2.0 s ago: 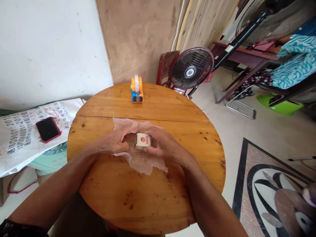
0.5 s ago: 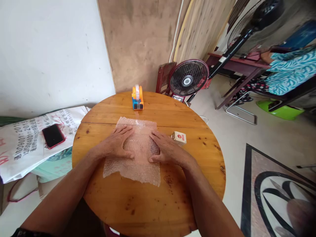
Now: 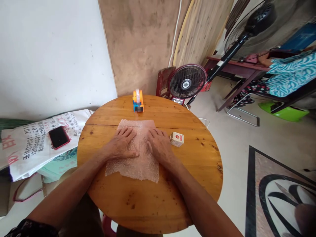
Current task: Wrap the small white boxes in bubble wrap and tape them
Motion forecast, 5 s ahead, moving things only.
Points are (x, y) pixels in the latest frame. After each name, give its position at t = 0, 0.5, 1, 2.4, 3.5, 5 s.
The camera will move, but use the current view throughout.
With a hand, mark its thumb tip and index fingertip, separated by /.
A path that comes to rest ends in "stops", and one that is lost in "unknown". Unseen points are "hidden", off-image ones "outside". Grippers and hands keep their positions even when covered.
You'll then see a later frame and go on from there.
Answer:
small white box with red logo: (177, 139) (177, 139) (177, 139) (176, 138) (137, 146) (135, 144)
left hand: (138, 155)/(136, 133) (134, 154)/(131, 133) (139, 162)/(140, 141) (140, 166)/(143, 147) (124, 150)/(130, 134) (121, 168)/(125, 161)
right hand: (147, 141)/(145, 135) (138, 146)/(141, 133) (141, 144)/(141, 132) (173, 143)/(175, 136) (137, 155)/(135, 141) (146, 135)/(140, 126)

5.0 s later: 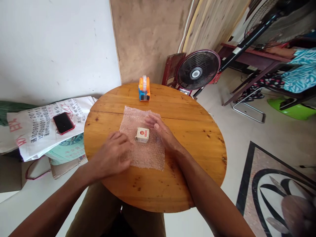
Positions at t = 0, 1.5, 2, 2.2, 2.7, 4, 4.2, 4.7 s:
pinkish bubble wrap sheet: (142, 140) (147, 128) (146, 127) (144, 127) (144, 127) stops
left hand: (129, 154)/(133, 149) (137, 130)/(138, 133) (138, 125)/(140, 124) (145, 128)/(139, 126) (141, 129)/(136, 131) (142, 132)/(138, 133) stops
right hand: (155, 124)/(148, 114) (166, 120)/(149, 116) (150, 126)/(151, 128) (150, 125)/(152, 129) (152, 131)/(155, 131) (151, 131)/(156, 131) (152, 132)/(158, 132) (155, 131)/(152, 129)

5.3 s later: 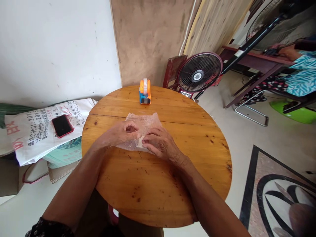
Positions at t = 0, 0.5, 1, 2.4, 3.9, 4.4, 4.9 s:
pinkish bubble wrap sheet: (141, 133) (139, 133) (139, 132) (146, 133) (151, 133) stops
left hand: (140, 136)/(138, 133) (129, 137)/(125, 132) (127, 139)/(125, 134) (142, 146)/(147, 143) (145, 143)/(148, 142) stops
right hand: (144, 144)/(143, 143) (143, 146)/(140, 141) (143, 146)/(140, 141) (146, 147)/(144, 130) (157, 130)/(152, 128) (158, 141)/(164, 132) (158, 144)/(166, 132)

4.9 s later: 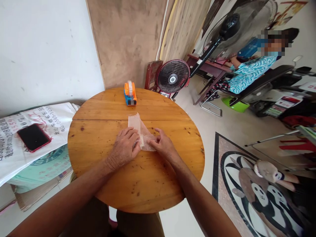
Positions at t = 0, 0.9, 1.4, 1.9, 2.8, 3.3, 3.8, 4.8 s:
pinkish bubble wrap sheet: (141, 133) (135, 131) (135, 131) (136, 132) (135, 132) stops
left hand: (137, 142)/(139, 140) (137, 141)/(138, 141) (139, 140)/(136, 135) (137, 142)/(137, 132) (138, 141)/(139, 139) stops
right hand: (148, 140)/(153, 129) (141, 135)/(139, 130) (146, 140)/(140, 128) (145, 130)/(143, 125) (138, 126)/(136, 128) (135, 119)/(138, 118) (132, 120)/(138, 119) (133, 115)/(137, 116)

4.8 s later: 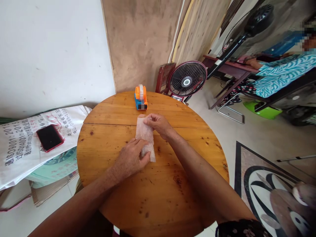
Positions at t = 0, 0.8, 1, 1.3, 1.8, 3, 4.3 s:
pinkish bubble wrap sheet: (145, 138) (145, 141) (145, 140) (146, 138) (146, 142) (145, 155) (148, 153)
left hand: (146, 151)/(148, 148) (146, 152)/(149, 146) (146, 152)/(147, 144) (145, 151)/(147, 145) (144, 149)/(138, 137) (140, 163)/(144, 150) (152, 158)/(155, 147)

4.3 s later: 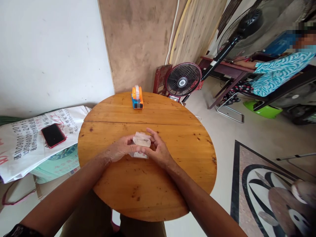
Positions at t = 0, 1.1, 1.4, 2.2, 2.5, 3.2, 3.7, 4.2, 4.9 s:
small white box with red logo: (141, 148) (141, 151) (140, 150) (143, 156) (143, 155) (145, 155) (142, 151) stops
pinkish bubble wrap sheet: (141, 145) (141, 148) (140, 147) (143, 153) (143, 153) (144, 154) (142, 151) (141, 151) (140, 150)
left hand: (143, 148)/(148, 140) (142, 152)/(146, 143) (141, 147)/(145, 141) (144, 156)/(147, 149) (146, 158)/(147, 151) (145, 149)/(146, 149) (141, 145)/(146, 143) (140, 145)/(145, 143) (140, 144)/(142, 146)
right hand: (141, 148)/(146, 129) (145, 149)/(141, 143) (153, 140)/(148, 134) (149, 140)/(146, 140) (150, 139)/(147, 141) (148, 140)/(146, 142) (146, 139)/(142, 141) (145, 140)/(140, 142) (142, 146)/(138, 145)

